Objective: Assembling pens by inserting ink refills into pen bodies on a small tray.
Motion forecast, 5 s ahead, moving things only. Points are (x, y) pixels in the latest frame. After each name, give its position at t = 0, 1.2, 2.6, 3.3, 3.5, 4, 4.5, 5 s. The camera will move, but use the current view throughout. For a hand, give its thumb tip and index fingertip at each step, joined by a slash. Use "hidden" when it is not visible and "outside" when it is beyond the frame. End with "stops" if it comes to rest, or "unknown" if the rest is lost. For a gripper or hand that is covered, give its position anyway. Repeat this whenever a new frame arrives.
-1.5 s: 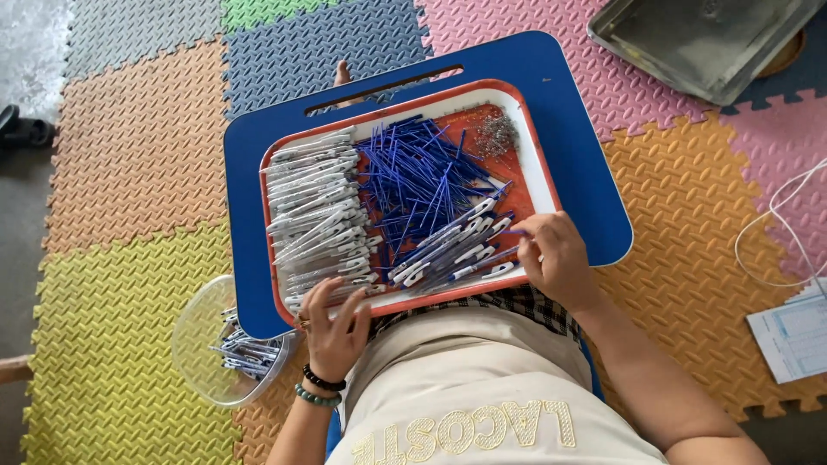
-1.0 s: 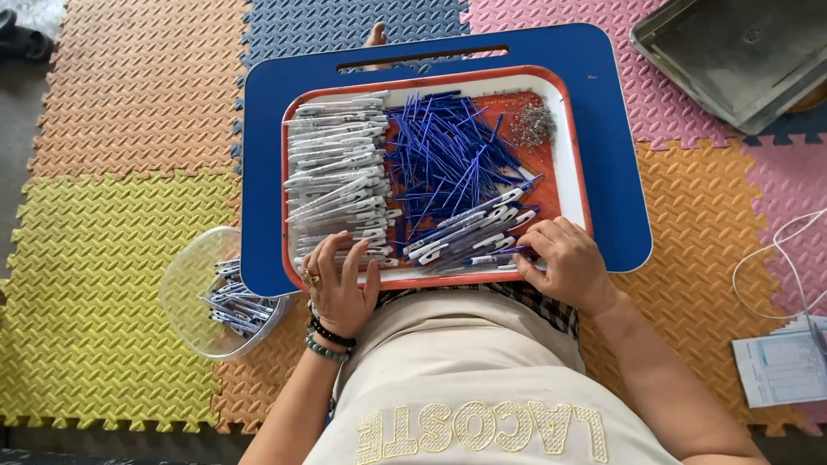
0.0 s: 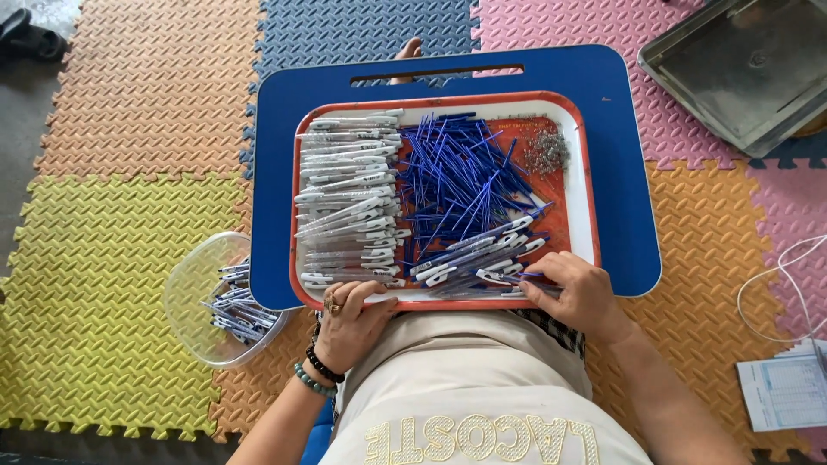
blue refill rod: (527, 275) (513, 247) (493, 312) (503, 208) (547, 162) (472, 234) (467, 222) (462, 235)
clear pen with white clip: hidden (447, 277) (454, 281) (462, 294) (463, 303) (445, 295) (432, 309) (418, 297)
dark blue pen insert: hidden hidden hidden (463, 238) (485, 198) hidden hidden hidden
left hand: (395, 306)/(397, 300) (445, 277)/(439, 230) (450, 283)/(437, 240) (462, 298)/(462, 255) (466, 305)/(468, 263) (437, 279)/(443, 246) (432, 283)/(439, 261) (421, 270)/(435, 266)
right hand: (520, 282)/(527, 277) (481, 256)/(476, 258) (455, 285)/(454, 283) (465, 224)/(459, 229) (513, 155)/(500, 162) (452, 230)/(435, 250) (473, 226)/(447, 226) (470, 227)/(458, 233)

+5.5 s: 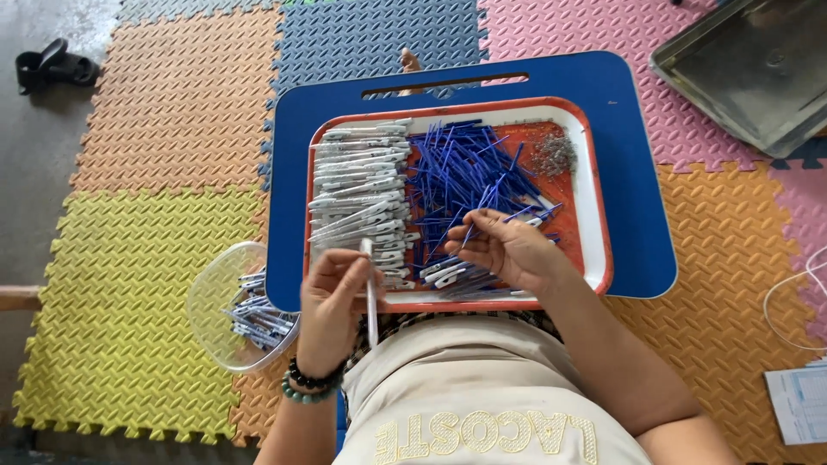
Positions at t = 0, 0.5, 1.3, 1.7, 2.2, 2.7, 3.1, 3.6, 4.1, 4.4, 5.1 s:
blue refill rod: (477, 217) (593, 128) (536, 195) (553, 201) (488, 305) (489, 296) (484, 291) (495, 250) (504, 215) (509, 190) (436, 231)
clear pen with white clip: (370, 292) (359, 272) hidden hidden hidden hidden hidden hidden hidden hidden hidden
clear pen with white clip: hidden (475, 245) (475, 245) (464, 251) (427, 294) (437, 290) (436, 287) (437, 301) (437, 314) (428, 309) (413, 306)
dark blue pen insert: hidden hidden hidden hidden (397, 252) (416, 249) (419, 246) (428, 243) (453, 241) (456, 221) hidden
left hand: (358, 259)/(362, 256) (340, 263)/(325, 261) (427, 285)/(427, 271) (427, 277)/(424, 265) (393, 263)/(403, 248) (416, 268)/(419, 243) (421, 270)/(422, 239) (423, 262)/(428, 244) (436, 279)/(447, 267) (422, 269)/(429, 244) (410, 262)/(426, 254)
right hand: (482, 211)/(472, 219) (583, 129)/(575, 139) (515, 202)/(509, 190) (514, 220)/(519, 218) (437, 304)/(441, 300) (440, 293)/(445, 289) (439, 286)/(447, 286) (460, 264)/(460, 252) (462, 209)/(453, 218) (469, 194)/(472, 199) (436, 243)/(424, 246)

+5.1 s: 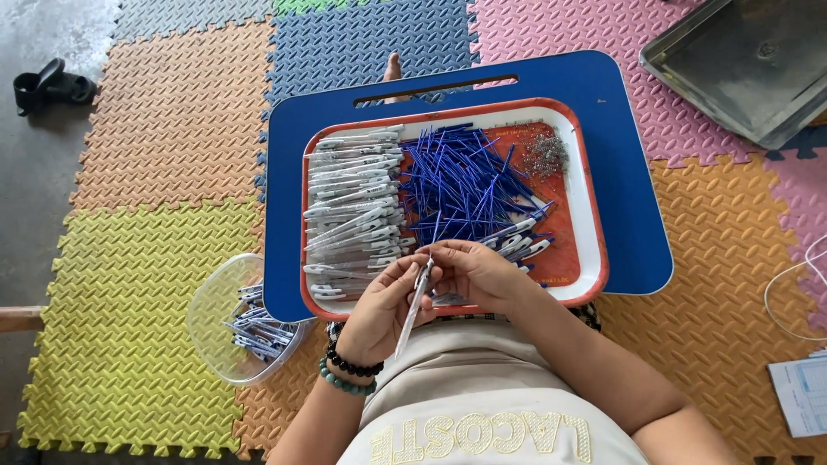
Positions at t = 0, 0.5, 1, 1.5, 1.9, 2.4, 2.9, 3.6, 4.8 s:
blue refill rod: (434, 235) (488, 196) (399, 243) (322, 283) (321, 288) (439, 214) (566, 134) (514, 224) (494, 272)
clear pen with white clip: (412, 310) (382, 292) (281, 276) (223, 271) (210, 282) (318, 260) (355, 259) hidden hidden
clear pen with white clip: hidden hidden hidden hidden hidden hidden (464, 255) (458, 243) (441, 284)
left hand: (409, 267)/(424, 258) (354, 254)/(364, 242) (240, 254)/(252, 251) (166, 279)/(192, 283) (156, 288)/(182, 293) (286, 256)/(283, 264) (329, 250)/(319, 259) (420, 266)/(404, 230) (449, 291)/(436, 245)
right hand: (435, 247)/(423, 251) (481, 208)/(474, 210) (435, 235)/(425, 233) (334, 278)/(331, 275) (329, 278)/(324, 279) (398, 220)/(401, 212) (549, 149)/(557, 142) (504, 234)/(505, 229) (451, 281)/(459, 274)

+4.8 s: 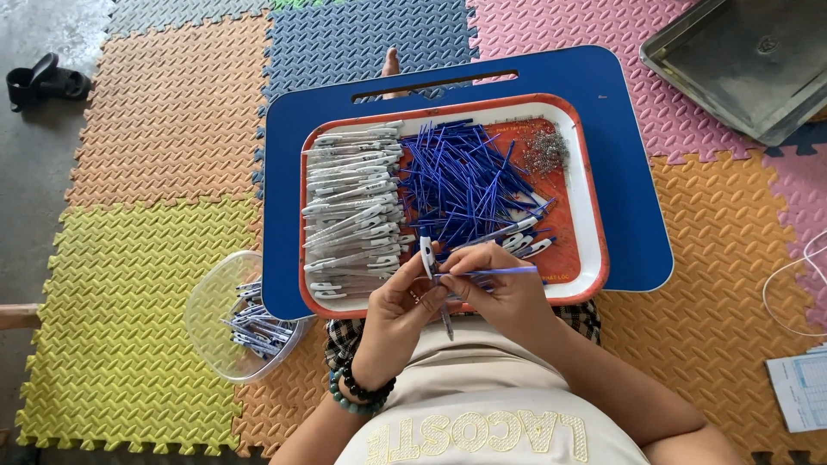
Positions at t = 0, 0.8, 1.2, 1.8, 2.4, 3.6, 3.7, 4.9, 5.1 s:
blue refill rod: (488, 273) (497, 299) (485, 316) (481, 219) (495, 171) (465, 227) (464, 226) (595, 116) (599, 110)
clear pen with white clip: (435, 284) (442, 291) (443, 286) (454, 298) (446, 301) (408, 308) (408, 308) hidden hidden
dark blue pen insert: (424, 232) (428, 239) (432, 235) (449, 240) (455, 215) hidden hidden hidden hidden
left hand: (443, 292)/(430, 245) (450, 302)/(440, 253) (451, 298)/(439, 251) (458, 296)/(452, 258) (447, 294)/(443, 257) (405, 294)/(419, 291) (403, 294)/(418, 292) (385, 210)/(385, 201) (460, 249)/(462, 243)
right hand: (445, 282)/(453, 275) (446, 289)/(466, 281) (446, 292)/(456, 286) (448, 230)/(452, 242) (460, 187)/(467, 189) (469, 218)/(455, 227) (467, 221)/(454, 230) (583, 110)/(580, 121) (582, 108)/(582, 120)

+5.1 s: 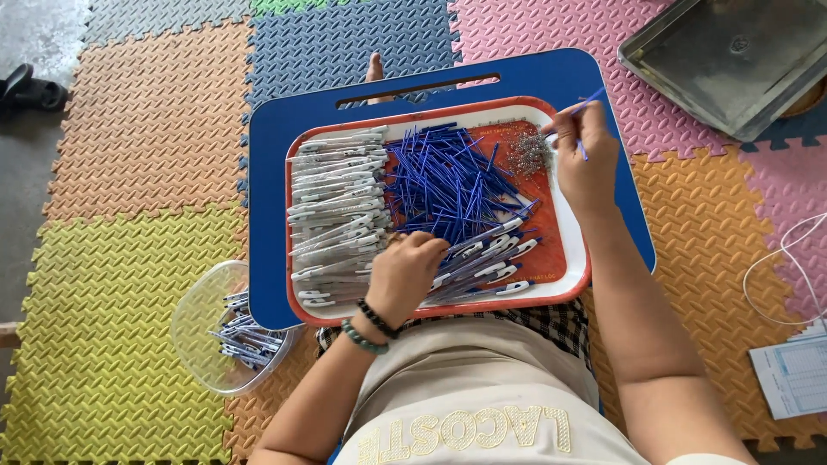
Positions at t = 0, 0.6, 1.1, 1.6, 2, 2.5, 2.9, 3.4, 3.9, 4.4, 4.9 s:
blue refill rod: (574, 111) (527, 185) (470, 214) (476, 262) (479, 270) (487, 221) (492, 186) (463, 207) (423, 241) (435, 234) (563, 120)
clear pen with white clip: hidden (462, 242) (431, 282) (424, 280) (427, 278) (431, 288) (428, 305) (405, 296) (387, 315) (387, 316) (339, 147)
left hand: (447, 252)/(448, 245) (453, 244)/(461, 231) (424, 279)/(428, 243) (417, 279)/(417, 242) (420, 281)/(414, 245) (425, 285)/(425, 249) (425, 302)/(433, 267) (397, 281)/(406, 254) (387, 290)/(400, 270) (390, 289)/(407, 274) (307, 146)/(298, 154)
right hand: (558, 109)/(558, 121) (502, 172)/(488, 167) (466, 220)/(444, 245) (428, 273)/(431, 264) (429, 270)/(434, 265) (443, 225)/(443, 218) (451, 189)/(443, 198) (435, 205)/(434, 226) (435, 225)/(420, 232) (453, 213)/(444, 219) (579, 109)/(573, 111)

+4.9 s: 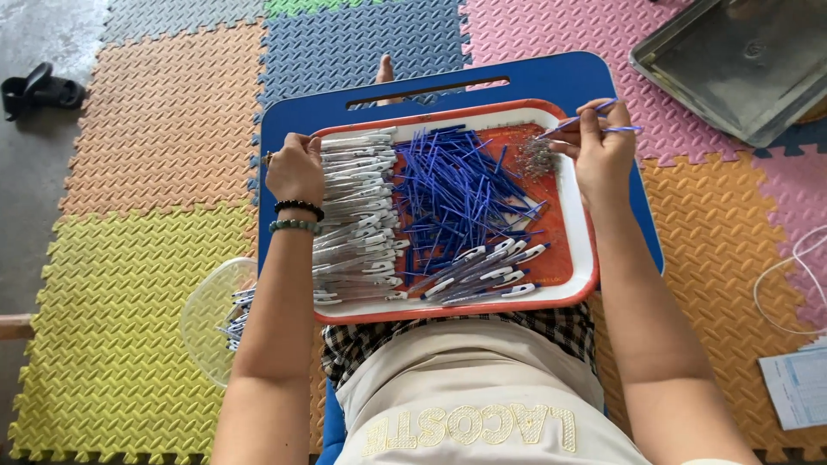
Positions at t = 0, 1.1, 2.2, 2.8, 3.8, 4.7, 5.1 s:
blue refill rod: (576, 119) hidden (491, 251) (486, 267) hidden hidden hidden
clear pen with white clip: hidden hidden (432, 270) (434, 273) (430, 278) (420, 299) (419, 300)
dark blue pen insert: hidden hidden hidden hidden (426, 222) (460, 208) hidden
left hand: (317, 140)/(308, 147) (441, 262)/(445, 260) (424, 259)/(427, 230) (430, 266)/(428, 229) (423, 269)/(423, 236) (420, 290)/(427, 259) (415, 286)/(418, 246)
right hand: (592, 109)/(586, 110) (495, 165)/(486, 155) (446, 259)/(459, 251) (440, 267)/(447, 263) (441, 207)/(459, 162) (489, 160)/(477, 162) (471, 180)/(473, 166)

